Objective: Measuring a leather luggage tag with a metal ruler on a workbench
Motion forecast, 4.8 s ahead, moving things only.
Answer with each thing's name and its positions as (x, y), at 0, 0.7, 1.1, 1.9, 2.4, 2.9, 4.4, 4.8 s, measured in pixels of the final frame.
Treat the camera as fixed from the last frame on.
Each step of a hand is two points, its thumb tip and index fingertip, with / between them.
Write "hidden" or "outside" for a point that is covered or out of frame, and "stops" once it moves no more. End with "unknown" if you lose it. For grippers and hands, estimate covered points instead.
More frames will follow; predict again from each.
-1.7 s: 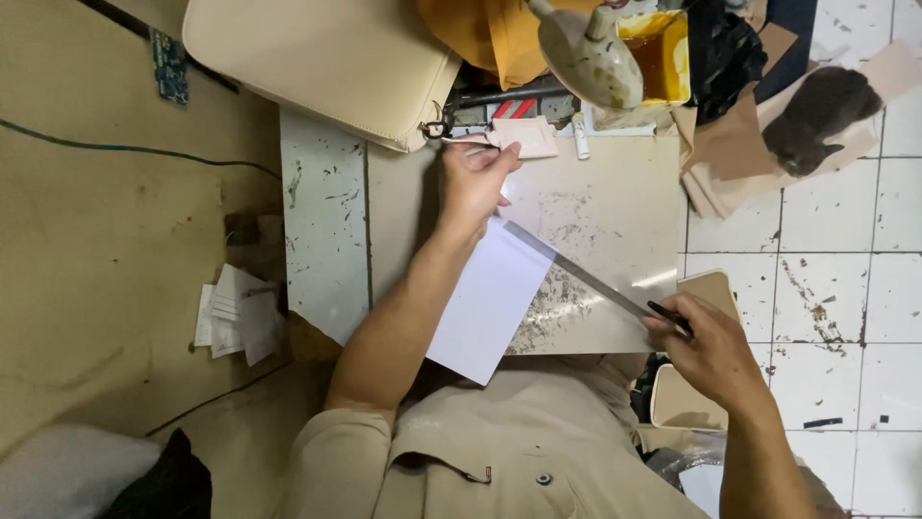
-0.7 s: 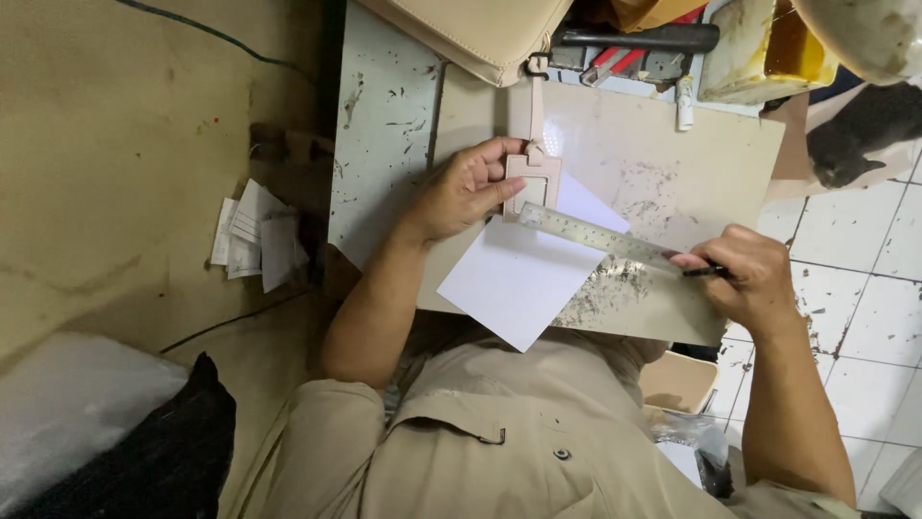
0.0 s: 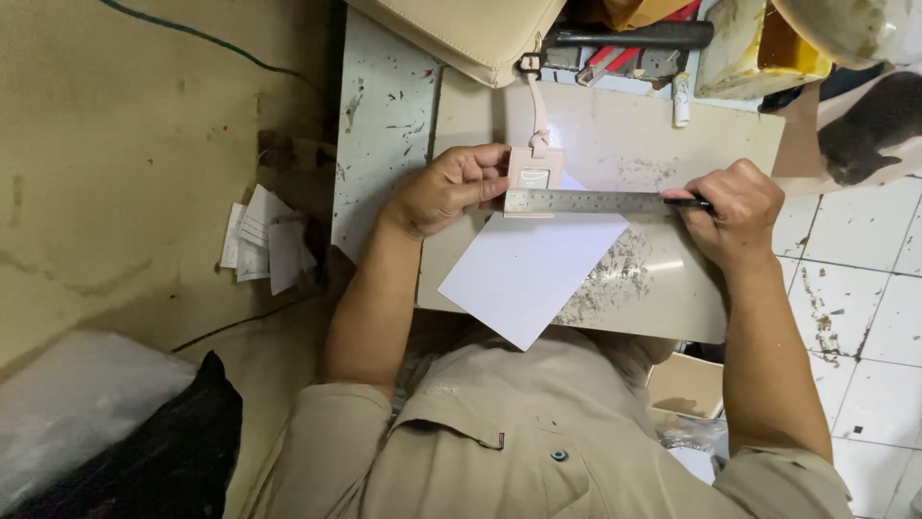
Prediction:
pink leather luggage tag: (533, 182) (527, 176) (528, 181) (492, 169) (502, 174) (520, 176) (543, 188) (545, 190)
metal ruler: (634, 203) (645, 206) (649, 209) (651, 204) (652, 201) (654, 199) (637, 201) (641, 205)
left hand: (510, 185)/(538, 161) (509, 169)/(524, 148) (515, 164)/(516, 142) (483, 132)/(522, 148) (513, 144)/(535, 152) (532, 168)/(537, 148) (519, 177)/(549, 147) (520, 193)/(546, 151)
right hand: (667, 184)/(687, 198) (678, 192)/(703, 204) (677, 193)/(703, 207) (679, 191)/(707, 208) (680, 184)/(709, 207) (683, 182)/(708, 202) (680, 176)/(699, 203) (678, 181)/(701, 205)

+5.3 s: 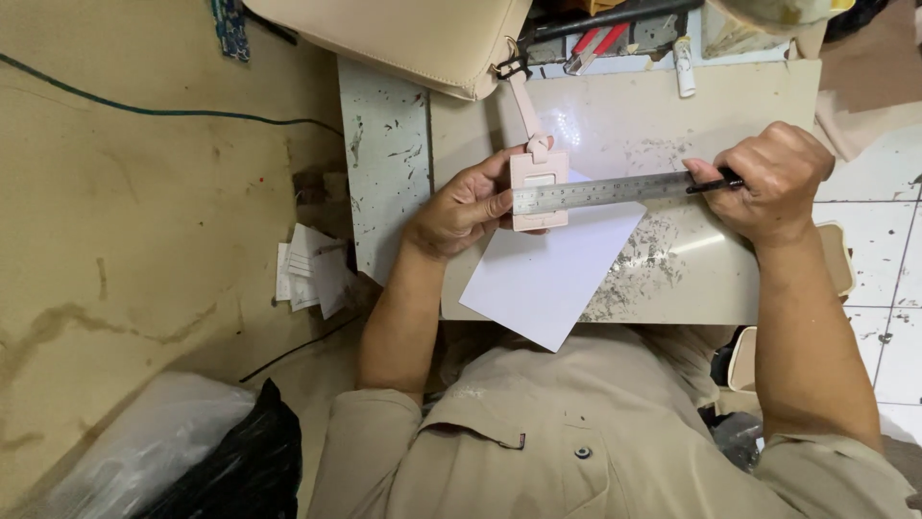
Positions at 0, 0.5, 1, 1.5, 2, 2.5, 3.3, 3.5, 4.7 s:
pink leather luggage tag: (539, 190) (539, 191) (541, 193) (539, 193) (538, 193) (539, 191) (539, 192) (534, 192) (578, 139)
metal ruler: (663, 185) (669, 186) (669, 187) (668, 187) (667, 187) (668, 186) (670, 185) (666, 186) (717, 232)
black pen: (715, 185) (714, 187) (712, 187) (712, 186) (710, 185) (710, 185) (710, 184) (716, 183) (792, 264)
left hand: (513, 199)/(534, 146) (514, 202)/(529, 147) (518, 204)/(535, 147) (516, 203)/(535, 145) (513, 203)/(533, 148) (515, 203)/(535, 144) (517, 203)/(535, 144) (508, 199)/(530, 143) (573, 163)/(565, 129)
right hand: (691, 158)/(732, 180) (694, 160)/(737, 181) (688, 155)/(734, 182) (686, 156)/(731, 181) (686, 154)/(730, 182) (687, 155)/(729, 180) (686, 156)/(730, 180) (690, 153)/(731, 178) (782, 226)/(796, 260)

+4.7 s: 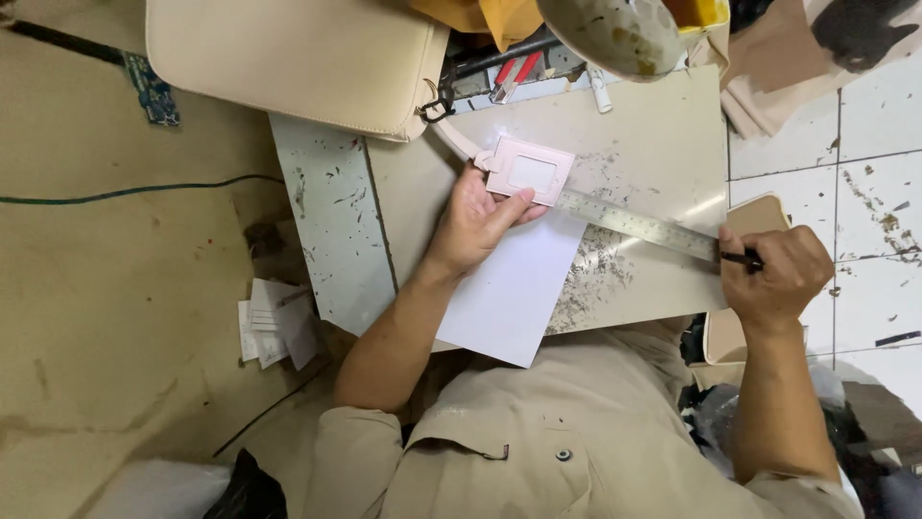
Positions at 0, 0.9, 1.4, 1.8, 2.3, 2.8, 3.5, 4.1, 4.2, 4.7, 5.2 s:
metal ruler: (671, 236) (668, 234) (666, 235) (665, 235) (663, 236) (662, 234) (660, 231) (629, 225) stops
black pen: (742, 258) (725, 254) (722, 253) (721, 254) (718, 253) (717, 253) (727, 251) (687, 243) (679, 239) stops
right hand: (727, 224)/(745, 253) (709, 220)/(731, 244) (706, 220)/(727, 247) (706, 221)/(728, 246) (703, 219)/(726, 247) (701, 220)/(726, 246) (710, 218)/(731, 251) (669, 211)/(688, 241) (660, 211)/(684, 243) stops

